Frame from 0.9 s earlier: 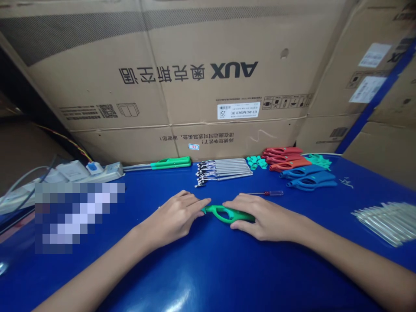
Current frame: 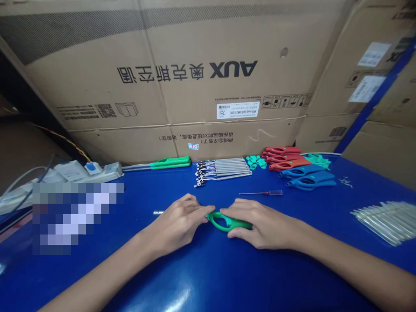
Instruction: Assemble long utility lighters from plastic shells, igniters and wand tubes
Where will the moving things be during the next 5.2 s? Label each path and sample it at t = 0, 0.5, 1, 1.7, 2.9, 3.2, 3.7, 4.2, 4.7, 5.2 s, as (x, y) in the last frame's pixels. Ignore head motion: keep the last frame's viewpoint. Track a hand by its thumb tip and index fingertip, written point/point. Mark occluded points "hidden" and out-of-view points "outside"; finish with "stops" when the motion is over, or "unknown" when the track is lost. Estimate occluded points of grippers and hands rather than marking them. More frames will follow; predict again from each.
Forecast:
green utility lighter with metal wand: (218, 219) (217, 222) (215, 223) (214, 210) (215, 212) (214, 211) (211, 204) (215, 214) (212, 210) (207, 206)
left hand: (207, 215)/(217, 209) (199, 215)/(220, 211) (201, 218)/(218, 215) (206, 210)/(211, 205) (205, 207)/(212, 207) (205, 206)/(211, 207) (199, 200)/(205, 200) (217, 216)/(222, 210) (207, 209)/(210, 212) (212, 213)/(212, 196)
right hand: (227, 236)/(226, 229) (227, 240)/(222, 234) (225, 240)/(218, 232) (233, 218)/(222, 204) (233, 225)/(216, 215) (233, 225)/(214, 213) (225, 219)/(218, 201) (223, 222)/(214, 223) (222, 224)/(215, 200) (226, 211)/(225, 216)

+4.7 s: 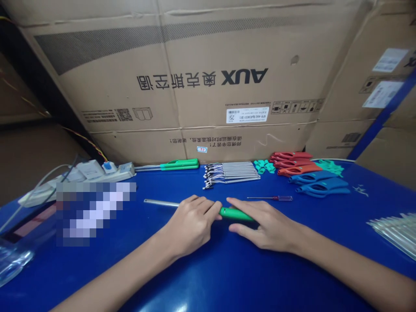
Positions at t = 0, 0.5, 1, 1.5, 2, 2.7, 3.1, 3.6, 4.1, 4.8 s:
green utility lighter with metal wand: (221, 211) (216, 207) (217, 207) (218, 218) (215, 215) (210, 219) (211, 215) (215, 215) (210, 222) (210, 223)
tiny metal screw: hidden hidden hidden hidden hidden hidden hidden (365, 192) (303, 179) (238, 219)
left hand: (217, 210)/(219, 214) (221, 215)/(221, 198) (218, 213)/(220, 203) (220, 219)/(219, 219) (219, 221)/(222, 204) (207, 209)/(210, 216) (215, 208)/(211, 215) (221, 216)/(222, 207) (219, 231)/(220, 217) (223, 231)/(224, 222)
right hand: (232, 226)/(224, 202) (236, 213)/(234, 218) (234, 216)/(228, 203) (236, 225)/(241, 227) (235, 213)/(248, 223) (269, 186)/(266, 186) (383, 188)/(389, 193) (358, 192)/(360, 193) (308, 182)/(304, 182) (244, 217)/(237, 222)

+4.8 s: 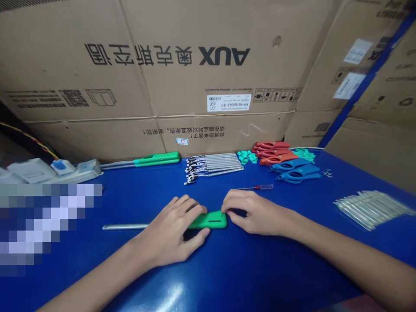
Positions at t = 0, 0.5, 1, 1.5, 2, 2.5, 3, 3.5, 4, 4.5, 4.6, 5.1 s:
green utility lighter with metal wand: (192, 221) (192, 221) (193, 221) (193, 221) (184, 224) (186, 227) (187, 225) (191, 229) stops
small red-handled screwdriver: (259, 187) (259, 187) (259, 187) (259, 187) (255, 187) (239, 187) (239, 186) (237, 190) (237, 191) (232, 192) (231, 193) (229, 198)
left hand: (207, 228)/(207, 218) (206, 226)/(208, 219) (207, 226)/(207, 218) (206, 227)/(208, 218) (208, 229)/(219, 206) (208, 227)/(221, 213) (209, 228)/(221, 216) (212, 236)/(223, 223) (211, 236)/(223, 225) stops
right hand: (228, 211)/(221, 217) (227, 213)/(220, 216) (227, 215)/(219, 217) (231, 211)/(221, 214) (261, 192)/(254, 188) (245, 191)/(237, 195) (238, 188)/(242, 178) (240, 180)/(241, 169) (240, 180)/(243, 169) (236, 193)/(233, 168) (235, 196)/(230, 168) (227, 205)/(226, 197)

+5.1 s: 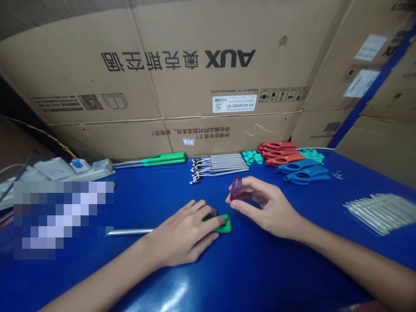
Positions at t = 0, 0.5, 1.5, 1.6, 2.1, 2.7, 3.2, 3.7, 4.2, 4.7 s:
right hand: (232, 203)/(231, 196) (229, 206)/(229, 200) (223, 209)/(229, 209) (223, 209)/(230, 209) (221, 210)/(229, 211) (228, 210)/(224, 214) (227, 209)/(227, 215) (221, 213)/(230, 213) (225, 211)/(225, 213) (226, 211)/(227, 216)

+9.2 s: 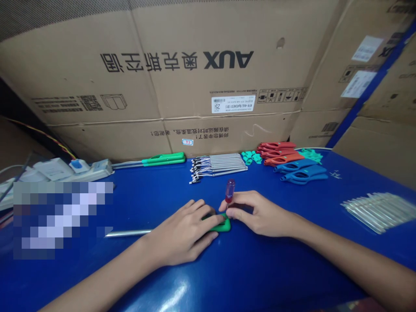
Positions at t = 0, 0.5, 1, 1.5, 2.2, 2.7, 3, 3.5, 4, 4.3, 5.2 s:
small red-handled screwdriver: (228, 198) (229, 202) (234, 203) (231, 194) (230, 198) (231, 196) (230, 197) (230, 197) (232, 201) (235, 195) (237, 194)
left hand: (215, 233)/(225, 224) (215, 233)/(225, 223) (215, 233)/(222, 226) (215, 233)/(228, 225) (219, 243)/(238, 223) (216, 230)/(224, 223) (215, 231)/(224, 225) stops
right hand: (226, 209)/(221, 215) (224, 213)/(227, 216) (221, 210)/(237, 218) (212, 209)/(241, 215) (226, 212)/(227, 207) (228, 207)/(226, 209) (228, 207)/(227, 211) (222, 208)/(231, 211) (221, 210)/(243, 218) (221, 212)/(224, 202) (234, 193)/(230, 176)

